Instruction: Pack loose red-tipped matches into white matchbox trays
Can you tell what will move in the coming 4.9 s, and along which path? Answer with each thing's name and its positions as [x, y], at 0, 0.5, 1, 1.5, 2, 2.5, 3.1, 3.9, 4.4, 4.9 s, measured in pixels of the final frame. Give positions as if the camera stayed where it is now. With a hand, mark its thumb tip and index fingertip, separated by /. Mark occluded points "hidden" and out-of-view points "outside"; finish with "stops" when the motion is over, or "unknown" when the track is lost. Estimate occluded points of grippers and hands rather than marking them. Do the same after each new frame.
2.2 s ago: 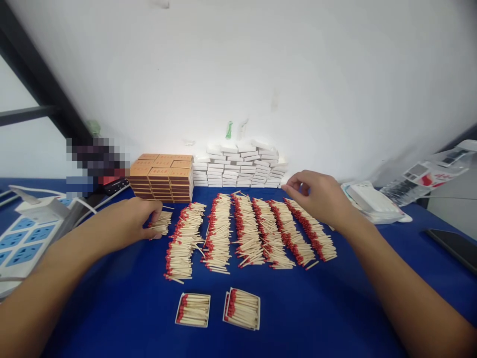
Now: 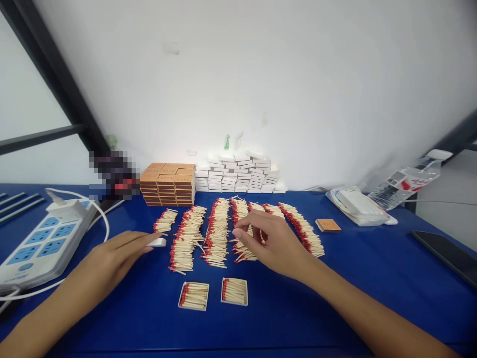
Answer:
white matchbox tray: [156, 242] [160, 232] [158, 227] [189, 234] [212, 249] [222, 247] [284, 183] [283, 184] hidden hidden
left hand: [144, 252]/[161, 235] [158, 237]/[165, 218] [158, 236]/[166, 213] [174, 243]/[189, 226] [194, 276]/[213, 260] [217, 277]/[228, 273] [154, 252]/[150, 219] [164, 255]/[162, 220] [160, 247]/[162, 222] [153, 242]/[147, 240]
right hand: [237, 231]/[239, 237] [241, 226]/[244, 236] [242, 226]/[244, 236] [228, 243]/[221, 226] [221, 263]/[224, 260] [221, 260]/[231, 262] [289, 185]/[289, 188] [288, 184]/[288, 185] [263, 199]/[263, 205] [231, 234]/[232, 241]

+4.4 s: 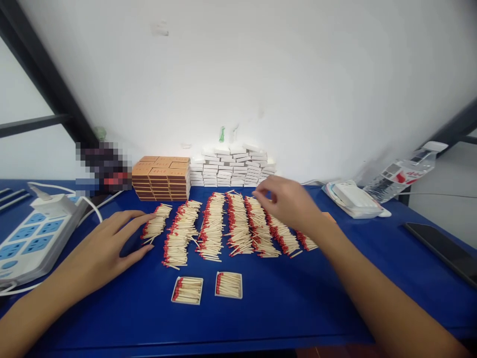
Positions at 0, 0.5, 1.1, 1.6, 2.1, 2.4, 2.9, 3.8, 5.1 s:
white matchbox tray: [187, 289] [187, 289] [187, 289] [185, 297] [139, 245] [149, 240] [146, 239] [177, 281] [291, 185]
left hand: [152, 243]/[154, 217] [144, 238]/[139, 236] [143, 261]/[149, 252] [154, 351]/[186, 316] [126, 265]/[142, 246] [139, 246]/[155, 230] [145, 247]/[155, 230] [139, 303]/[176, 278] [135, 258]/[144, 245]
right hand: [258, 193]/[259, 199] [225, 228]/[227, 236] [192, 315]/[200, 289] [189, 312]/[191, 292] [204, 253]/[202, 252] [213, 239]/[210, 245] [219, 238]/[214, 244] [193, 289]/[194, 271] [295, 187]/[292, 189]

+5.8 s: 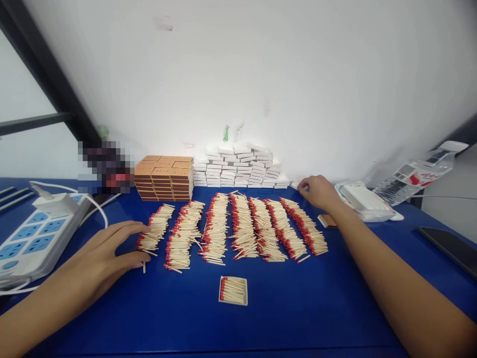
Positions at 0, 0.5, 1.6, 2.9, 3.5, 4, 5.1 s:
white matchbox tray: [233, 290] [233, 290] [233, 290] hidden [142, 249] stops
left hand: [135, 263]/[147, 259] [139, 254]/[143, 249] [146, 254]/[154, 240] unknown
right hand: [301, 187]/[299, 190] [301, 187]/[298, 190] [278, 205]/[285, 212] [218, 264]/[218, 265] [224, 258]/[220, 264] stops

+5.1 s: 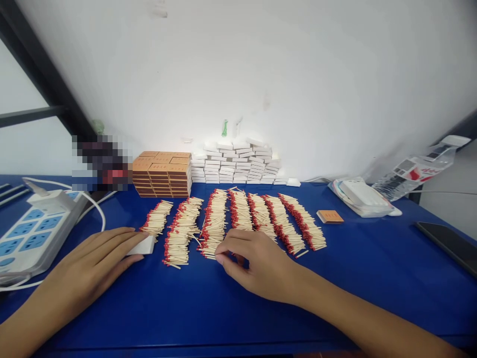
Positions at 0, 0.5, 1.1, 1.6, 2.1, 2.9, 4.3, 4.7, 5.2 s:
white matchbox tray: [142, 245] [140, 243] [195, 301] [213, 265] [214, 261] [291, 176] [296, 176] stops
orange matchbox sleeve: [329, 216] [329, 216] [329, 216] [329, 216] [329, 216] hidden [328, 200] [264, 188] [204, 162]
left hand: [135, 264]/[148, 235] [132, 259]/[144, 229] [162, 346]/[203, 316] [141, 265]/[133, 245] [135, 267]/[138, 258] [123, 259]/[142, 250] [133, 258]/[138, 241] [223, 220]/[231, 197] [205, 171]/[203, 157]
right hand: [222, 256]/[219, 264] [223, 258]/[219, 264] [200, 308]/[201, 293] [215, 272]/[219, 271] [215, 269]/[220, 268] [284, 174]/[282, 176] [319, 205]/[326, 202] [261, 200]/[263, 186] [251, 208]/[245, 195]

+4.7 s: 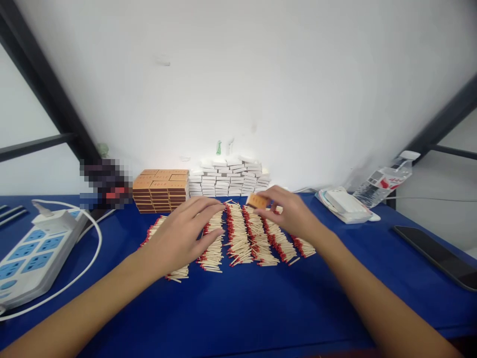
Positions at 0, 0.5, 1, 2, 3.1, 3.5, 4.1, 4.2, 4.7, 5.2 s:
orange matchbox sleeve: [257, 201] [203, 179] [169, 169] stops
white matchbox tray: hidden hidden hidden hidden [210, 290] [212, 284] [212, 290] [215, 291] [222, 292] [216, 294]
white matchbox tray: hidden hidden hidden hidden hidden [231, 289] [256, 220] [267, 202] [288, 187] [283, 191]
left hand: [221, 232]/[228, 211] [204, 188]/[202, 175] [181, 170]/[177, 168] [181, 227]/[186, 223] [206, 301]/[201, 275] [204, 297]/[198, 285] [200, 301]/[197, 288] [204, 302]/[202, 288] [211, 303]/[210, 287] [209, 308]/[200, 294]
right hand: [255, 212]/[256, 200] [246, 220]/[240, 209] [251, 216]/[247, 217] [249, 163]/[249, 161] [221, 302]/[218, 306] [227, 247]/[232, 250] [254, 231]/[259, 223] [262, 210]/[268, 203] [286, 192]/[286, 184] [249, 219]/[252, 222]

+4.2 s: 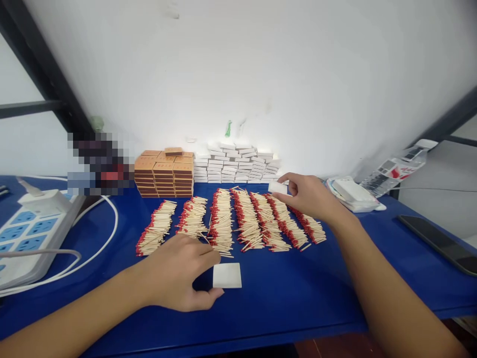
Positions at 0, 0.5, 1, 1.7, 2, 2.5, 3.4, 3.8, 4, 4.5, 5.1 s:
white matchbox tray: [227, 275] [234, 276] [229, 278] [216, 273] [217, 273] [217, 275] [218, 274] [220, 270] [221, 267] [220, 268] [218, 276]
white matchbox tray: [278, 187] [295, 174] [293, 177] [287, 184] stops
red-tipped match: hidden hidden hidden hidden hidden hidden [221, 258] [222, 253] [224, 245] [219, 272] [218, 285]
left hand: [216, 286]/[213, 272] [224, 287]/[221, 271] [222, 292]/[211, 278] [207, 287]/[191, 274] [204, 290]/[195, 274] [204, 292]/[192, 278] [207, 289]/[196, 276] [209, 283]/[200, 272] [209, 280]/[203, 267] [211, 277]/[204, 265] [205, 288]/[199, 275]
right hand: [273, 195]/[278, 188] [294, 179]/[294, 171] [263, 202]/[265, 206] [234, 255]/[230, 260] [236, 257]/[237, 262] [240, 259]/[242, 263] [230, 255]/[231, 260] [235, 252]/[237, 254] [236, 249]/[239, 251] [232, 270]/[238, 276] [237, 256]/[239, 262]

